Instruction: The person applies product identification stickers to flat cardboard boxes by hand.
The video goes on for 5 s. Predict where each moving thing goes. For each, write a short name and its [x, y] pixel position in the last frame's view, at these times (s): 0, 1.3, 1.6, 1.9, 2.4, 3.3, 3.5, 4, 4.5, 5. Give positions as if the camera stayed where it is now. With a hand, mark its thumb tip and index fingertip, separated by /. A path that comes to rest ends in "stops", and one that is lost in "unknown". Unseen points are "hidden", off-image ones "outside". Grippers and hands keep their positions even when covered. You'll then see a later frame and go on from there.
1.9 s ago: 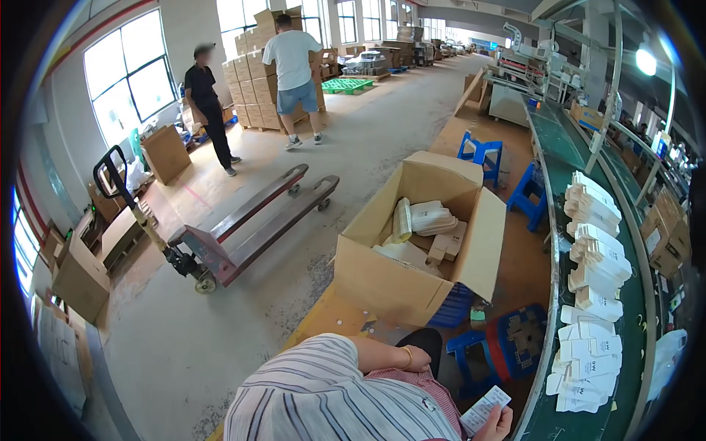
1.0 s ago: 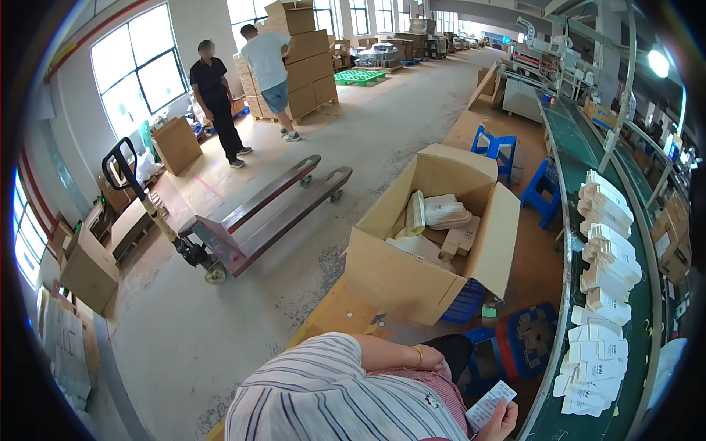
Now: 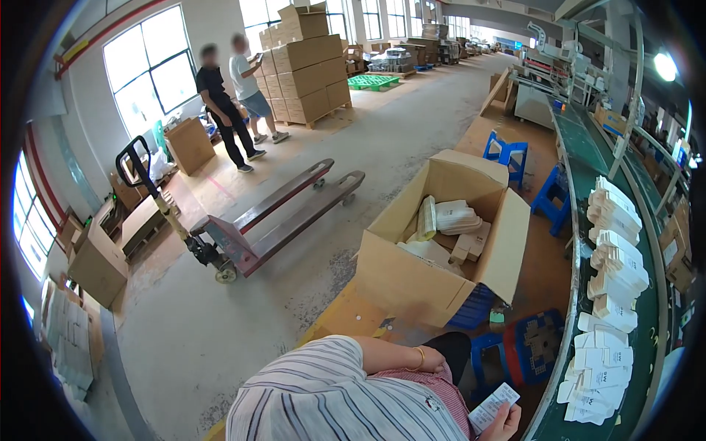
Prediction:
right hand: [503, 406]/[501, 404] [503, 397]/[502, 396] [505, 398]/[504, 396] [503, 397]/[504, 396] [515, 388]/[511, 390] [506, 403]/[501, 404] [508, 406]/[504, 405] [508, 405]/[506, 404] [507, 406]/[504, 404] [451, 296]/[449, 293]

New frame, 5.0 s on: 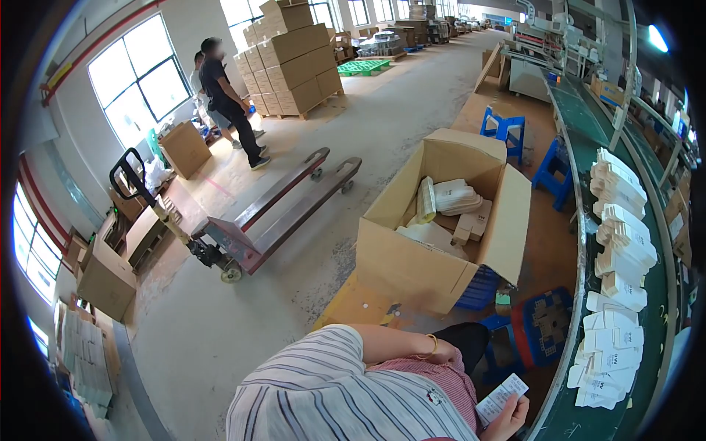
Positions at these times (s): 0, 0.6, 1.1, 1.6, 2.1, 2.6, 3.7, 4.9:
strip of label stickers: [501, 399] outside outside outside outside outside outside outside
left hand: [450, 369]/[444, 365] [468, 392]/[463, 384] outside outside outside outside outside outside
right hand: [448, 284]/[446, 281] outside outside outside outside outside outside outside

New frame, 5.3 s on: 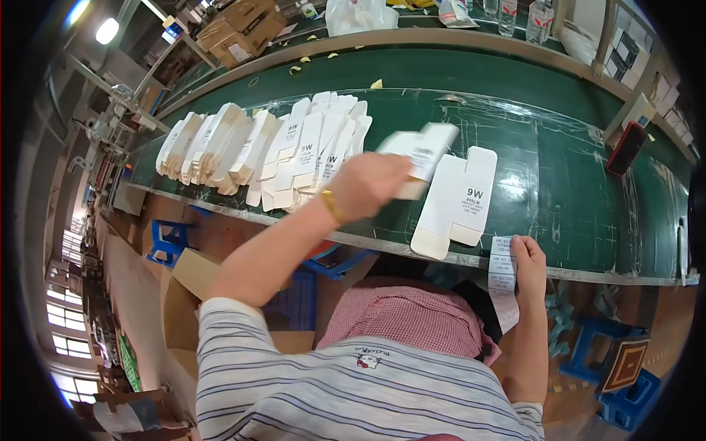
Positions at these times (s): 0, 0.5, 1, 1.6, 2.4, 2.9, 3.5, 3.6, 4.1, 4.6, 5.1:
strip of label stickers: [503, 276] [485, 268] [481, 264] [476, 244] [470, 227] [470, 228] [470, 235] [465, 253] [464, 295] [462, 304] [467, 283]
flat white 9W box: [417, 158] [313, 149] [313, 149] [313, 149] [313, 149] [313, 149] [313, 149] [313, 149] [313, 149] [313, 149] hidden
flat white 9W box: [456, 201] [456, 201] [456, 201] [456, 201] [456, 201] [456, 201] [456, 201] [456, 201] [460, 201] [438, 165] [317, 145]
left hand: [401, 184]/[411, 169] [460, 257]/[466, 238] [470, 256]/[474, 245] [432, 221]/[440, 198] [439, 214]/[460, 202] [443, 211]/[463, 200] [452, 209]/[473, 202] [452, 209]/[472, 203] [466, 228]/[480, 204] [408, 191]/[413, 187] [453, 279]/[462, 257]
right hand: [513, 237]/[506, 244] [498, 250]/[492, 254] [488, 254]/[489, 257] [486, 233]/[480, 241] [480, 223]/[474, 225] [479, 224]/[473, 226] [476, 238]/[471, 241] [472, 249]/[469, 253] [474, 288]/[470, 292] [469, 293]/[465, 295] [474, 280]/[475, 276]

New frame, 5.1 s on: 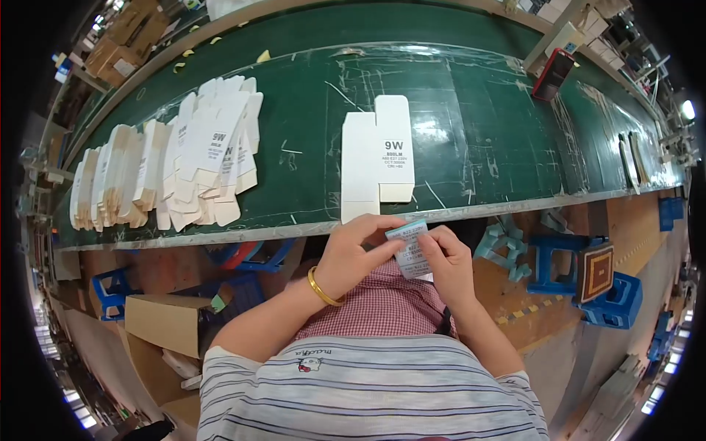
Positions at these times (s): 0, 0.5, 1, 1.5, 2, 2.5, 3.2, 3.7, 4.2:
strip of label stickers: [411, 247] [407, 227] [397, 204] [397, 188] [398, 188] [398, 189] [399, 202] [416, 252] [411, 260]
left hand: [394, 248]/[397, 221] [397, 219]/[399, 209] [374, 183]/[379, 175] [361, 175]/[380, 159] [364, 175]/[384, 155] [368, 171]/[384, 156] [373, 170]/[395, 156] [375, 177]/[392, 167] [390, 184]/[393, 179]
right hand: [419, 242]/[417, 236] [414, 217]/[416, 217] [406, 198]/[404, 206] [406, 183]/[400, 196] [406, 180]/[401, 195] [406, 184]/[400, 195] [412, 224]/[411, 233] [431, 269]/[427, 274] [424, 272]/[424, 281]

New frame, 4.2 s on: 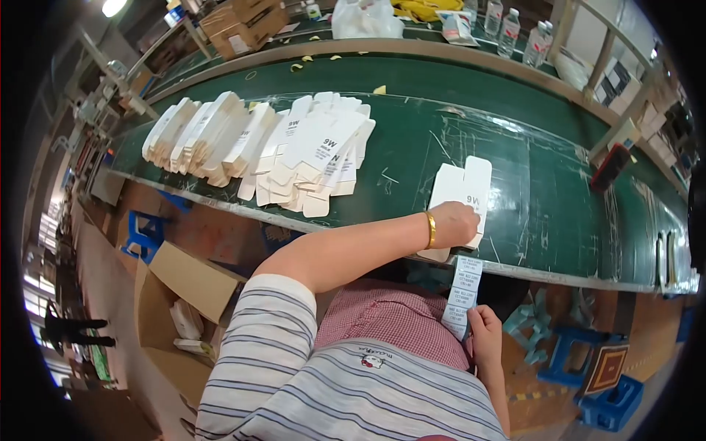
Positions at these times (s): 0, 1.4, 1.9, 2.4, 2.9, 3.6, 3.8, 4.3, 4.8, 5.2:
strip of label stickers: [462, 295] [479, 295] [473, 280] [469, 284] [469, 281] [460, 261] [461, 257] [471, 251] [472, 233] [472, 233]
flat white 9W box: [459, 203] [322, 142] stops
left hand: [464, 230]/[467, 226] [466, 292]/[474, 279] [465, 270]/[469, 263] [461, 272]/[465, 269] [460, 271]/[458, 271] [454, 240]/[458, 232] [449, 241]/[454, 224] [435, 232]/[445, 213] [443, 217]/[463, 206] [444, 216]/[465, 204]
right hand: [470, 309]/[466, 317] [483, 294]/[486, 290] [478, 274]/[483, 272] [476, 272]/[481, 270] [475, 273]/[475, 269] [469, 258]/[465, 260] [469, 258]/[466, 261] [481, 242]/[473, 247] [479, 232]/[472, 235] [479, 232]/[472, 237]

